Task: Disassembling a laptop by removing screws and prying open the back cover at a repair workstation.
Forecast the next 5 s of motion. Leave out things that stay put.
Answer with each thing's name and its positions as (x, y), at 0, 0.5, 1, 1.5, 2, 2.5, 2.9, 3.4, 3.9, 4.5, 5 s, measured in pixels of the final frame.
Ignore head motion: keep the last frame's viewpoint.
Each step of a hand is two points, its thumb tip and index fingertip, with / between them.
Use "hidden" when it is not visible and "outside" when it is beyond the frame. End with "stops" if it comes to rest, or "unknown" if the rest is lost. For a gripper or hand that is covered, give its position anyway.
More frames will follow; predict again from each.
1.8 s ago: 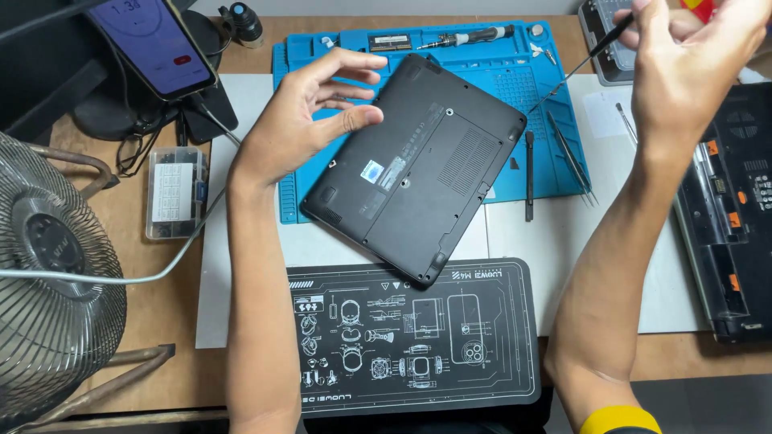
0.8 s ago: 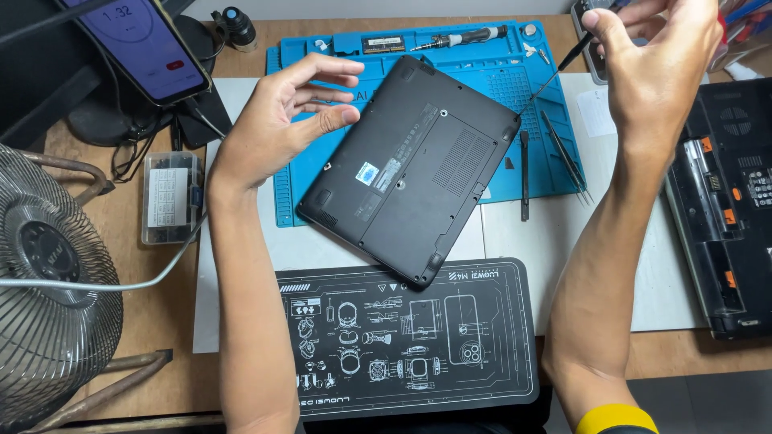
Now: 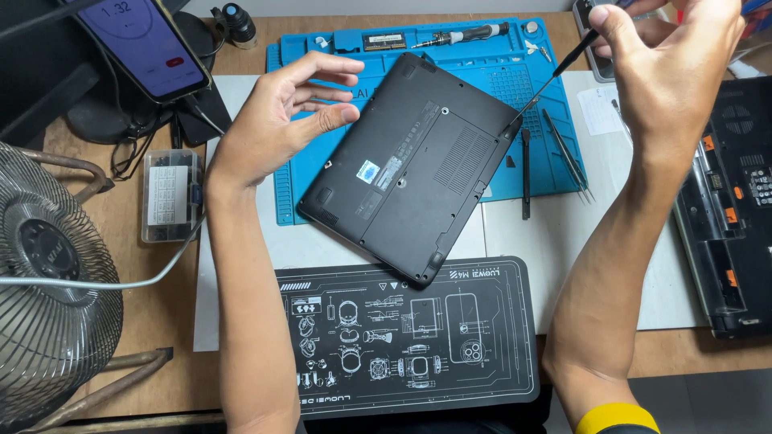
black precision screwdriver with blue cap: (562, 68) (546, 77) (544, 97) (558, 97) (562, 85) (565, 84) (561, 82) (551, 84) (572, 78) (569, 79) (579, 66)
left hand: (360, 113)/(363, 71) (358, 114)/(362, 72) (418, 122)/(425, 95) (587, 107)/(554, 97) (571, 96)/(563, 70) (567, 93)/(567, 102) (563, 91)/(562, 107) (568, 96)/(570, 101) (554, 95)/(568, 71) stops
right hand: (599, 3)/outside (567, 20)/(606, 23) (540, 59)/(584, 48) (556, 37)/(630, 68) (562, 58)/(593, 60) (560, 54)/(596, 46) (565, 49)/(589, 33) (565, 61)/(579, 44) (608, 30)/(622, 8) (608, 31)/(619, 11) (619, 23)/(628, 5)

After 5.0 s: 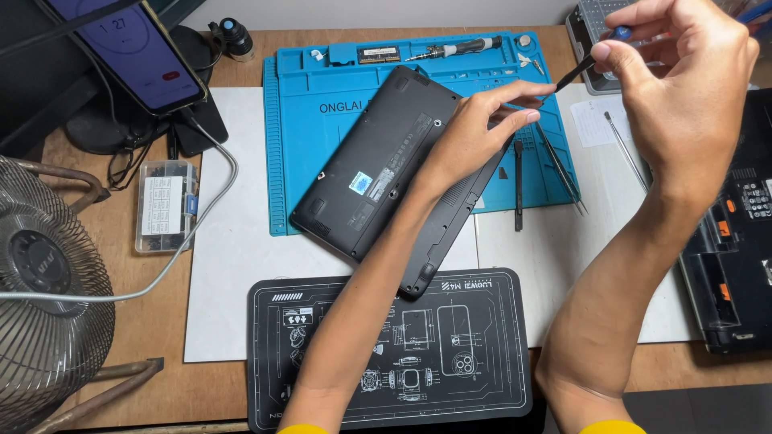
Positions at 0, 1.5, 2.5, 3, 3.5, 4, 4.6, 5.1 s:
black precision screwdriver with blue cap: (563, 82) (555, 77) (551, 72) (547, 72) (552, 72) (565, 78) (558, 79) (558, 79)
left hand: (536, 114)/(555, 88) (534, 113)/(550, 87) (529, 107)/(544, 88) (518, 97)/(533, 80) (515, 96)/(529, 79) (511, 95)/(524, 79) stops
right hand: (601, 41)/(608, 24) (574, 36)/(614, 17) (578, 24)/(605, 9) (556, 21)/(595, 5) (567, 23)/(604, 8) (575, 14)/outside (559, 33)/(550, 38) (568, 35)/(581, 32)

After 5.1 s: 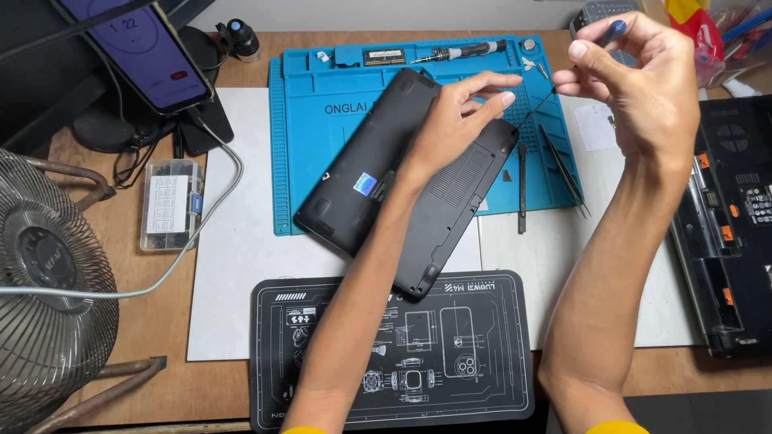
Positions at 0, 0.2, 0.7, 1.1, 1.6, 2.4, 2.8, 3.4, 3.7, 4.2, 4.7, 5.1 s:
black precision screwdriver with blue cap: (562, 82) (564, 74) (588, 60) (588, 58) (601, 34) (296, 143) (205, 135) (239, 152) (239, 158) (247, 165) (269, 186) (239, 175)
left hand: (512, 97)/(524, 81) (510, 96)/(523, 83) (501, 126)/(503, 108) (509, 118)/(508, 127) (497, 91)/(507, 81) (77, 45)/(103, 33) (75, 70)/(107, 65) (176, 94)/(194, 66) (192, 96)/(204, 68) (205, 90)/(217, 64) (215, 92)/(229, 66) (223, 97)/(243, 69)
right hand: (573, 39)/(585, 36) (581, 38)/(591, 21) (669, 0)/outside outside outside (305, 125)/(345, 78) (210, 132)/(183, 82) (242, 150)/(245, 99) (242, 158)/(236, 116) (249, 165)/(238, 128) (254, 186)/(271, 158) (245, 186)/(231, 156)

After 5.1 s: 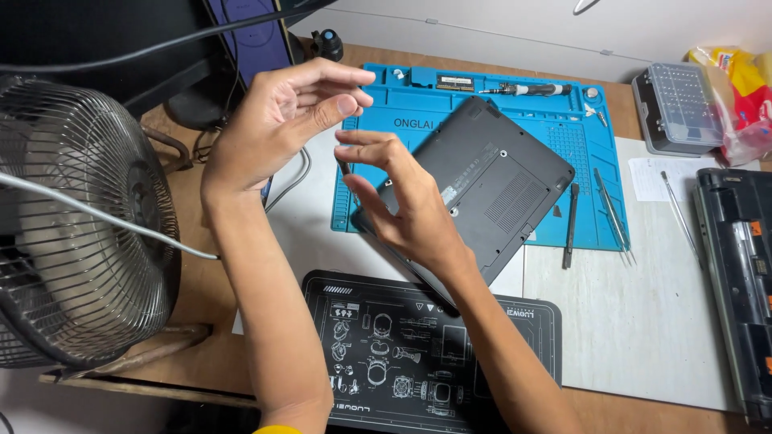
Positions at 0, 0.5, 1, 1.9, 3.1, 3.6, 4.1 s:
black precision screwdriver with blue cap: (346, 172) (350, 180) (356, 177) (358, 178) (422, 220) (424, 226) (424, 237)
left hand: (358, 103)/(373, 82) (353, 108)/(373, 89) (373, 112)/(391, 91) (372, 110)/(389, 87) (396, 127)/(411, 104) (395, 179)/(414, 163) (406, 205)/(426, 197)
right hand: (346, 182)/(346, 155) (336, 186)/(352, 166) (346, 180)/(357, 161) (342, 182)/(360, 169) (416, 206)/(419, 189) (417, 236)/(432, 210) (429, 240)/(411, 246)

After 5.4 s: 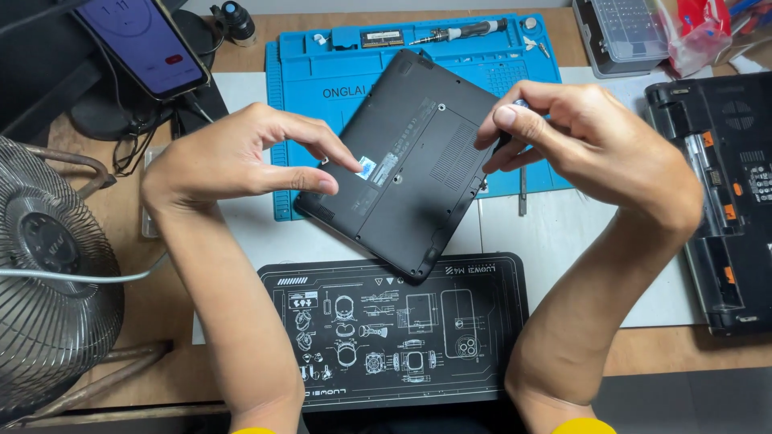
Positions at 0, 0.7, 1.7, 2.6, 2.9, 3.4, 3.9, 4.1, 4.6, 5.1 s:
black precision screwdriver with blue cap: (498, 142) (497, 145) (516, 161) (513, 151) (510, 152) (501, 148) (533, 79) (532, 74) (536, 57) (408, 36)
left hand: (335, 191)/(357, 172) (412, 174)/(426, 163) (515, 163)/(530, 171) (519, 171)/(531, 163) (517, 172)/(503, 175) (501, 200)/(492, 161) (459, 166)/(459, 158) (458, 146)/(453, 151) (461, 126)/(460, 133) (356, 100)/(363, 80)
right hand: (500, 113)/(484, 144) (496, 118)/(482, 144) (528, 149)/(531, 149) (530, 141)/(515, 128) (537, 137)/(514, 117) (520, 136)/(507, 106) (584, 28)/(625, 1) (591, 15)/(617, 7) outside outside

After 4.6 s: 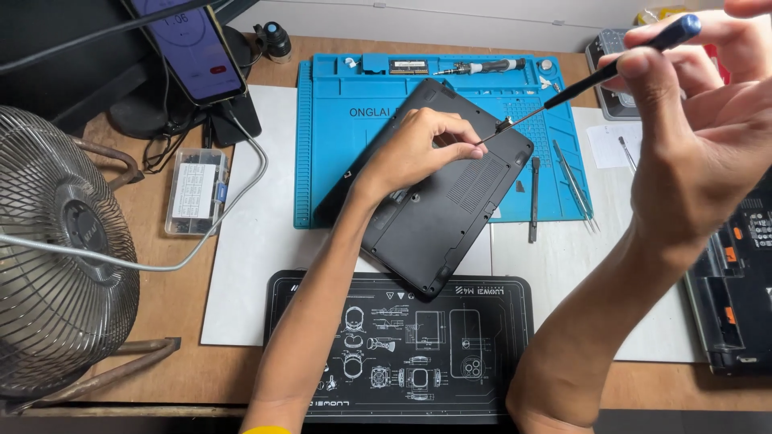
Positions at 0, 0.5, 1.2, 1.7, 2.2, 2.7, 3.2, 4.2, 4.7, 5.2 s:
black precision screwdriver with blue cap: (567, 95) (459, 68) (390, 68) (391, 63) (393, 60) (392, 64) (396, 66) (394, 67) (336, 112) (334, 117)
left hand: (485, 151)/(483, 157) (386, 120)/(393, 102) (374, 134)/(383, 131) (375, 133)/(383, 130) (375, 131)/(383, 130) (375, 131)/(383, 130) (375, 132)/(384, 129) (370, 135)/(381, 132) (365, 133)/(345, 150) (368, 134)/(337, 149)
right hand: (631, 39)/(681, 30) (499, 32)/(561, 8) (410, 49)/(421, 32) (399, 41)/(413, 18) (401, 33)/(413, 14) (397, 34)/(411, 14) (392, 37)/(413, 20) (396, 42)/(410, 12) (336, 85)/(349, 57) (331, 96)/(347, 67)

